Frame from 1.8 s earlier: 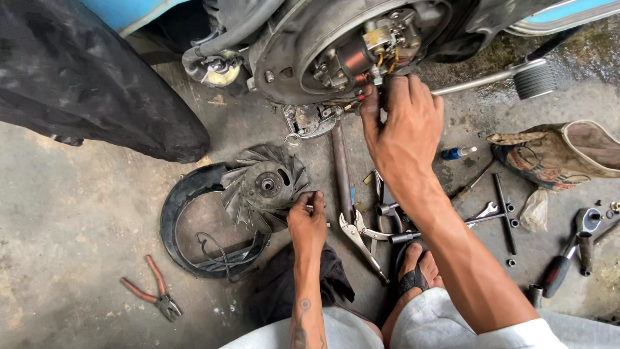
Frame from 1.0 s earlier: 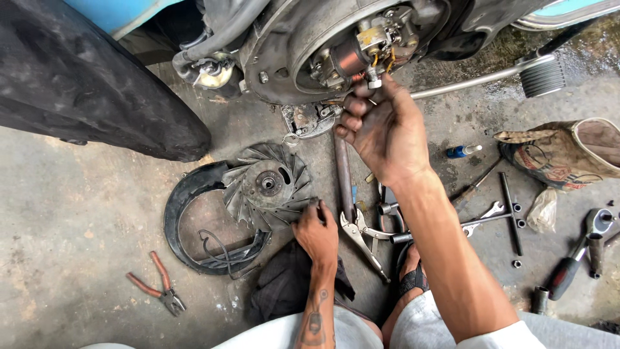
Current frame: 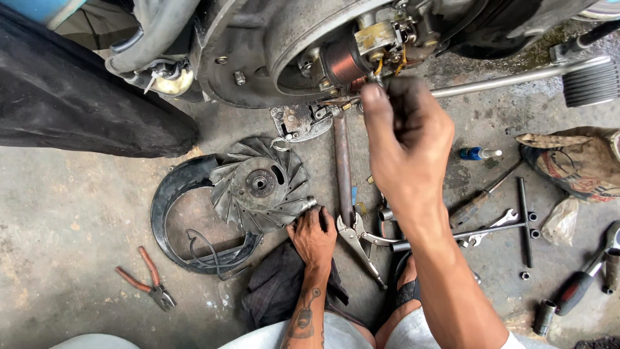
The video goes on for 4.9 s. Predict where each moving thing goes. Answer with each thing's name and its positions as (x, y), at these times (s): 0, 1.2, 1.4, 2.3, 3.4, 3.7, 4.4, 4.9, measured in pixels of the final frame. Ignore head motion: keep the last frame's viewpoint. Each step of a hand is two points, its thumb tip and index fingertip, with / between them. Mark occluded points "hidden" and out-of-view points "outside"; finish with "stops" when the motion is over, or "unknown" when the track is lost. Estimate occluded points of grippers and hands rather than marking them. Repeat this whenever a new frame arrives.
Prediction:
right hand: (373, 92)/(377, 113) (384, 90)/(367, 110) (394, 91)/(361, 101) (356, 189)/(350, 183) (397, 121)/(403, 123) (406, 173)/(406, 168) (399, 174)/(399, 174) (378, 170)/(387, 172)

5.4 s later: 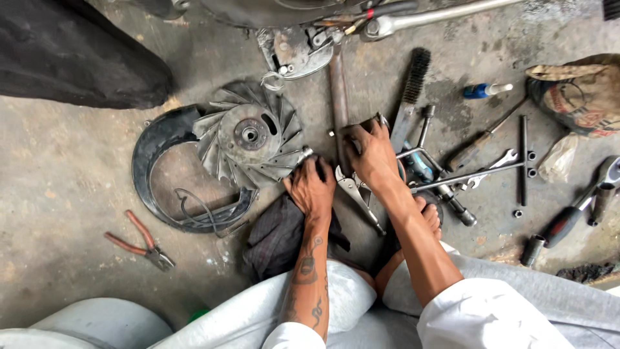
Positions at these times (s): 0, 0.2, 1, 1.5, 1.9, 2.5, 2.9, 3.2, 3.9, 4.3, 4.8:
small silver hex nut: (331, 133) (331, 133) hidden hidden (312, 136) (415, 7) outside outside outside outside outside
right hand: (345, 149)/(346, 138) (333, 151)/(335, 132) (331, 154)/(337, 147) (323, 149)/(325, 144) (316, 153)/(324, 142) (404, 24)/(429, 16) (412, 10)/outside (409, 7)/outside (408, 1)/(417, 15) outside/(403, 27) outside/(387, 41)

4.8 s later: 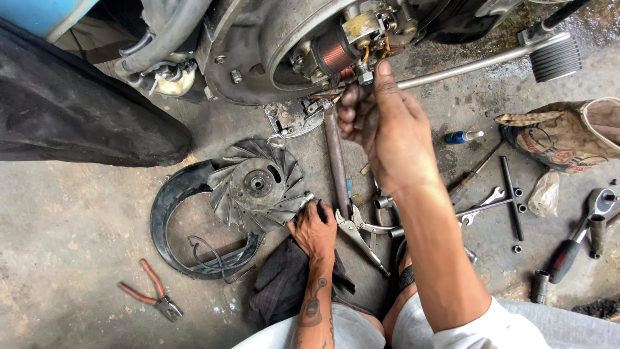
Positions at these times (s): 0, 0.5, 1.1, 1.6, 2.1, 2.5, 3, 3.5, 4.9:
right hand: (386, 68)/(352, 109) (359, 86)/(369, 106) (373, 77)/(350, 108) (360, 83)/(366, 95) (360, 86)/(378, 80) (359, 82)/(376, 82) (361, 83)/(376, 83) (367, 82)/(373, 79) (356, 86)/(374, 79)

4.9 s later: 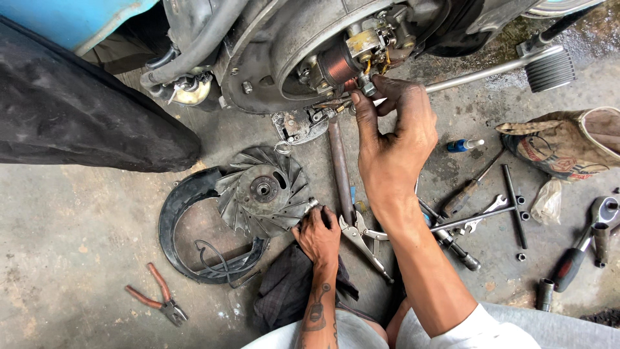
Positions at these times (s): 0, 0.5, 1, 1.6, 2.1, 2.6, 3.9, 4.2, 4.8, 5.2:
left hand: (324, 213)/(321, 218) (324, 213)/(322, 220) (321, 196)/(327, 206) (351, 128)/(357, 97) (351, 129)/(359, 101) (353, 134)/(364, 108) (342, 137)/(353, 114) (343, 137)/(355, 117) (336, 131)/(349, 113) (339, 129)/(352, 109)
right hand: (359, 98)/(376, 91) (358, 95)/(376, 110) (353, 100)/(380, 113) (360, 105)/(374, 104) (363, 104)/(383, 100) (365, 105)/(376, 112) (360, 101)/(368, 102) (356, 102)/(370, 104) (358, 105)/(373, 114) (362, 105)/(366, 120)

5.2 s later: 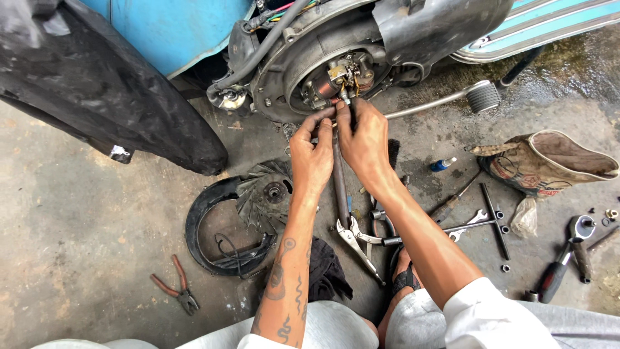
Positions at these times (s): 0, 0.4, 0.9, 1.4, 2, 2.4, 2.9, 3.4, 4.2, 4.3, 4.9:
left hand: (326, 124)/(335, 111) (325, 125)/(334, 112) (324, 133)/(336, 103) (330, 134)/(338, 102) (333, 110)/(354, 105) (336, 104)/(354, 103) (343, 97)/(359, 105) (341, 101)/(363, 101) stops
right hand: (341, 108)/(346, 121) (343, 99)/(338, 121) (340, 114)/(356, 118) (342, 111)/(348, 115) (374, 135)/(366, 149) (385, 146)/(372, 156) (383, 149)/(374, 157) (386, 150)/(376, 159) (384, 153)/(374, 161) (383, 154)/(373, 162) (379, 157)/(371, 165)

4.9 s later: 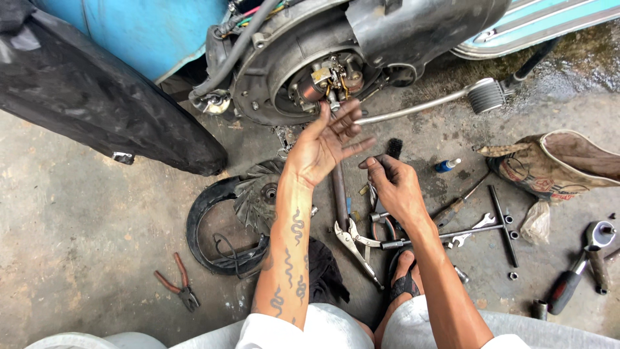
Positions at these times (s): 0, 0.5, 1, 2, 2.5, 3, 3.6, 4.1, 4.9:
left hand: (327, 109)/(356, 106) (332, 106)/(348, 111) (329, 110)/(353, 106) (328, 109)/(348, 107) (334, 102)/(349, 113) (333, 108)/(349, 109) (331, 110)/(350, 108) (331, 107)/(346, 111) (334, 108)/(339, 117)
right hand: (371, 164)/(363, 171) (369, 164)/(361, 172) (367, 166)/(361, 175) (367, 168)/(361, 176) (361, 170)/(356, 178) (361, 170)/(356, 178) (363, 170)/(358, 177) (345, 128)/(350, 120) (338, 115)/(336, 112)

